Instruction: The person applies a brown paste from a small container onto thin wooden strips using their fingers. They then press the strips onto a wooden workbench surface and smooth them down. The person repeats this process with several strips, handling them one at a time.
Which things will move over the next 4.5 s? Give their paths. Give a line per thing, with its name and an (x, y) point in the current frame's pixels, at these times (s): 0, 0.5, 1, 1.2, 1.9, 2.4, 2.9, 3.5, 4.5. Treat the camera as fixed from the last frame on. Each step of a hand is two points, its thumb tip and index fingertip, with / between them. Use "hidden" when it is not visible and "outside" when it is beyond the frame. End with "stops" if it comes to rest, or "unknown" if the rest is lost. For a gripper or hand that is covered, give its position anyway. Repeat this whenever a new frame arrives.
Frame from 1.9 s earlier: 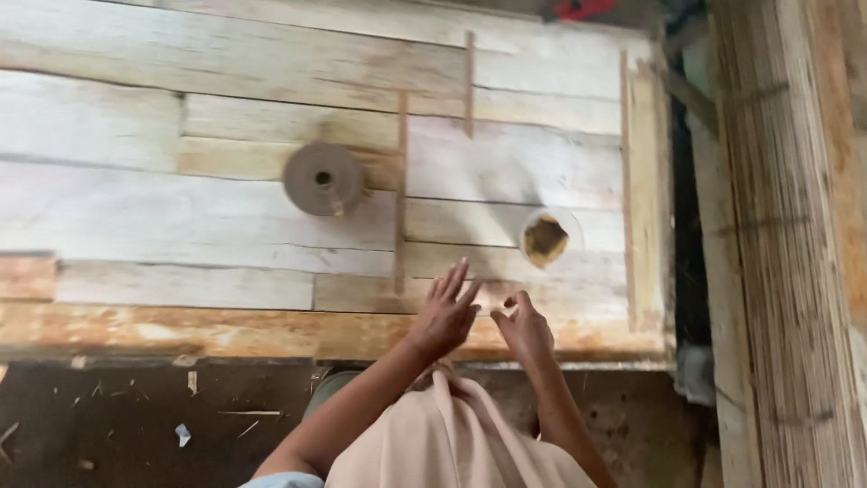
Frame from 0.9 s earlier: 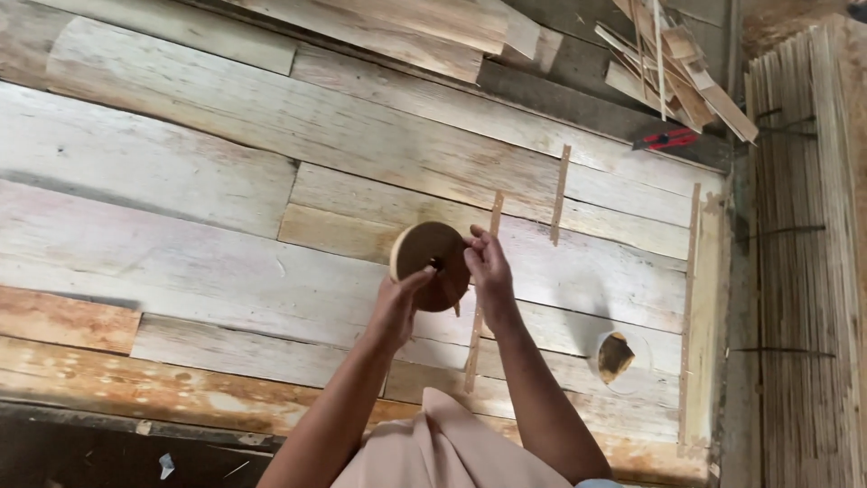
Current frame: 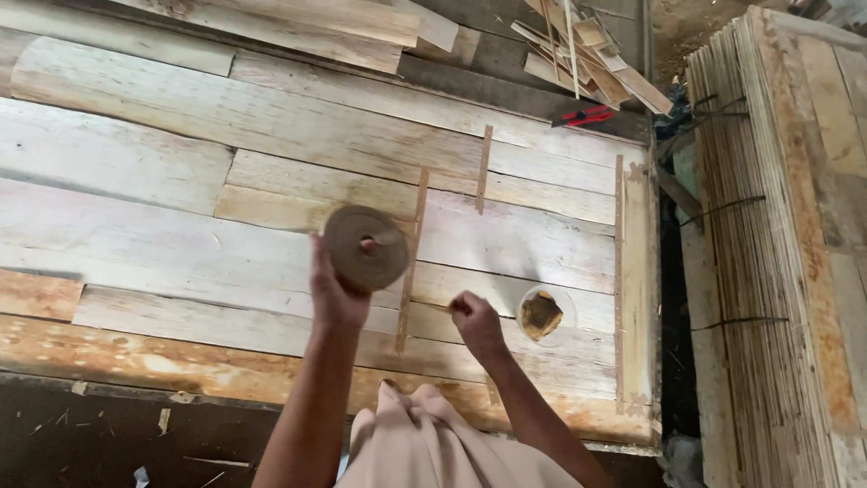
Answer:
roll of brown paper tape: (366, 248) (403, 255) (353, 207) (402, 223) (441, 235) (500, 254) (474, 231) (474, 236) (437, 213)
long thin tan strip: hidden hidden hidden (476, 300) (516, 264) (637, 347) (591, 315) (640, 332) (548, 328)
left hand: (309, 231)/(339, 226) (337, 247)/(385, 234) (276, 213)/(322, 193) (332, 223)/(376, 199) (376, 219)/(411, 205) (437, 230)/(461, 218) (413, 215)/(442, 203) (407, 221)/(439, 207) (379, 208)/(409, 187)
right hand: (452, 312)/(450, 307) (425, 297)/(439, 281) (486, 359)/(475, 346) (482, 320)/(492, 278) (675, 344)/(707, 314) (519, 310)/(526, 284) (634, 356)/(646, 345) (578, 291)/(595, 266) (544, 352)/(555, 322)

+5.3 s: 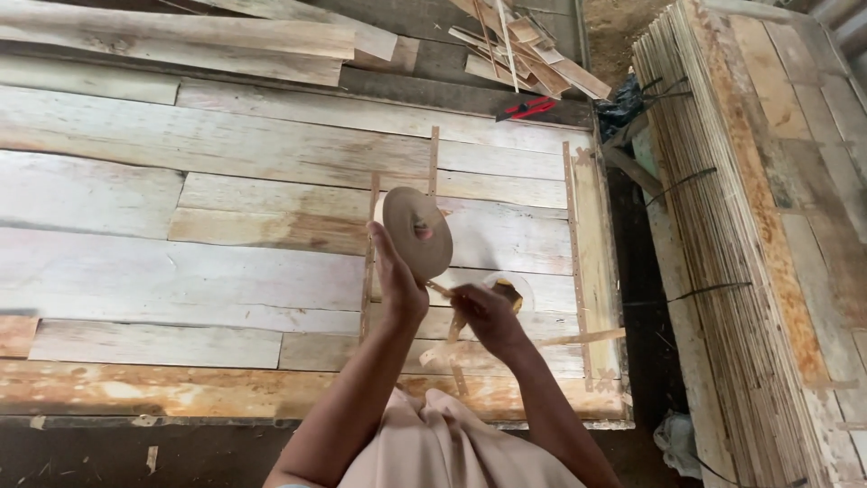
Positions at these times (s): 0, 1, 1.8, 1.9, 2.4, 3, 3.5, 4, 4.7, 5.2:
roll of brown paper tape: (416, 233) (383, 271) (69, 253) stops
small clear plastic container of brown paste: (508, 294) (496, 302) (225, 256) stops
long thin tan strip: (467, 347) (516, 330) (257, 287) (250, 277) (208, 265) (201, 264) (196, 257) (149, 256) (191, 273) (158, 334)
left hand: (371, 219)/(384, 214) (413, 303)/(403, 264) (120, 272)/(85, 239) (124, 269)/(91, 237) (223, 253)/(228, 243) (208, 271)/(218, 259) (91, 277)/(106, 262) (148, 264)/(153, 231) (166, 275)/(173, 295) (198, 272)/(204, 288)
right hand: (451, 300)/(449, 293) (519, 298)/(521, 290) (246, 253)/(260, 247) (237, 246)/(261, 235) (185, 225)/(227, 200) (208, 205)/(221, 181) (315, 180)/(308, 176) (162, 225)/(156, 222) (321, 179)/(322, 192) (221, 290)/(203, 252)

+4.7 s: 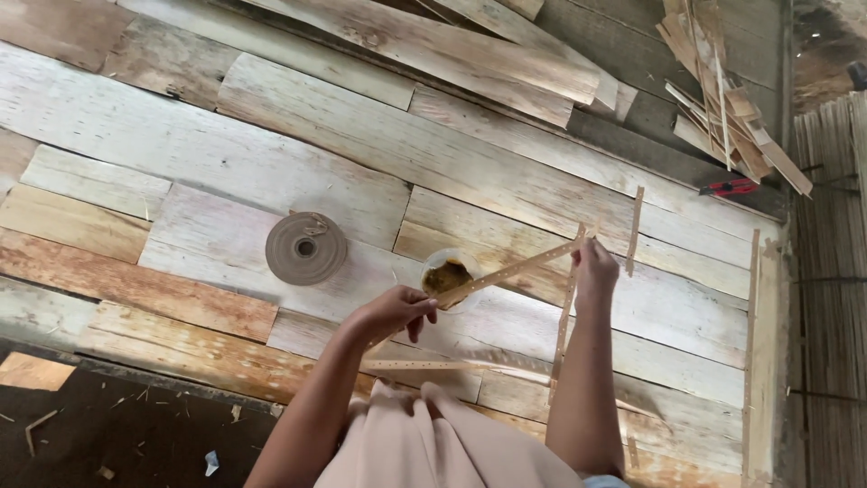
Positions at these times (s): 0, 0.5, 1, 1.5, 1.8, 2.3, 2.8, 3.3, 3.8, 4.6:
long thin tan strip: (440, 301) (390, 348) (410, 355) (453, 404) (492, 378) (508, 478) outside (580, 487) (588, 471) (582, 434)
left hand: (435, 305)/(436, 324) (430, 294)/(431, 310) (420, 267)/(430, 301) (502, 391)/(511, 363) (485, 326)/(515, 318) (514, 392)/(533, 386) (507, 431)/(520, 430) (494, 383)/(486, 399) (511, 392)/(505, 388) (482, 357)/(484, 354)
right hand: (582, 238)/(572, 247) (446, 315)/(439, 276) (438, 320)/(432, 282) (498, 308)/(483, 270) (500, 390)/(508, 370) (564, 420)/(562, 431) (531, 398)/(516, 397) (489, 457)/(501, 428) (533, 440)/(545, 425) (472, 420)/(470, 422)

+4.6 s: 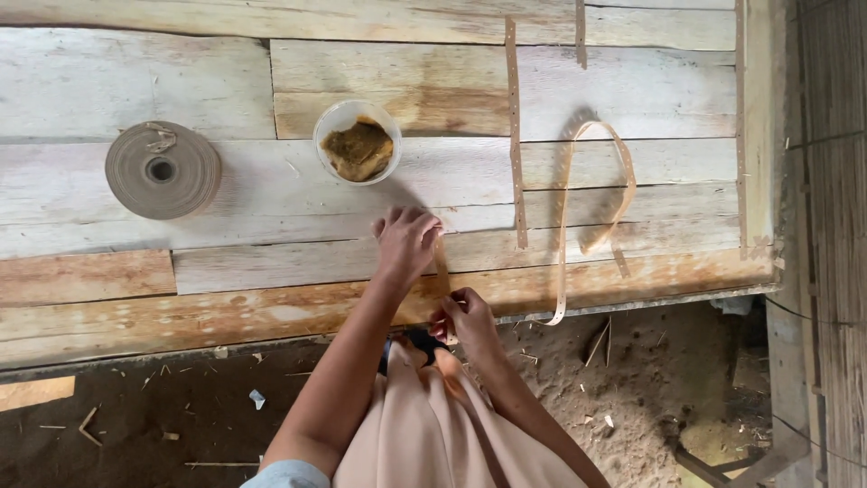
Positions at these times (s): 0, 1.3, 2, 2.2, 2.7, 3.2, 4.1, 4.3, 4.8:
long thin tan strip: (562, 271) (563, 266) (565, 262) (564, 260) (567, 255) (565, 249) (542, 261) (505, 273) (403, 347)
left hand: (435, 229)/(438, 224) (445, 252)/(448, 227) (449, 290)/(447, 229) (448, 292)/(447, 229) (447, 287)/(435, 220) (447, 292)/(434, 221) (416, 268)/(417, 258) (326, 263)/(318, 260) (141, 270)/(141, 245)
right hand: (445, 296)/(446, 298) (429, 298)/(434, 302) (430, 299)/(432, 303) (431, 300)/(433, 302) (442, 254)/(481, 228) (428, 229)/(477, 195) (419, 231)/(431, 203) (360, 238)/(355, 218) (210, 270)/(213, 276)

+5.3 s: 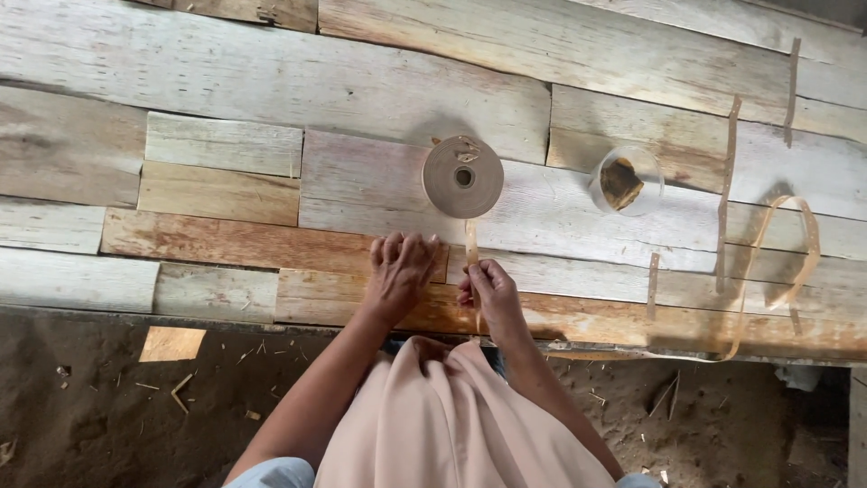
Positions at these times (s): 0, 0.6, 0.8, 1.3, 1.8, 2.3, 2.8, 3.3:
long thin tan strip: (698, 358) (690, 354) (688, 357) (687, 357) (684, 356) stops
left hand: (435, 269)/(438, 243) (433, 269)/(457, 242) (440, 283)/(457, 245) (450, 266)/(460, 245) (451, 273)/(460, 243) (450, 298)/(459, 244) (446, 299)/(455, 241) (447, 297)/(446, 229)
right hand: (474, 267)/(468, 273) (447, 272)/(443, 275) (448, 273)/(443, 279) (439, 291)/(434, 310) (444, 291)/(445, 313) (445, 306)/(445, 320) (440, 294)/(454, 306) (446, 233)/(493, 222)

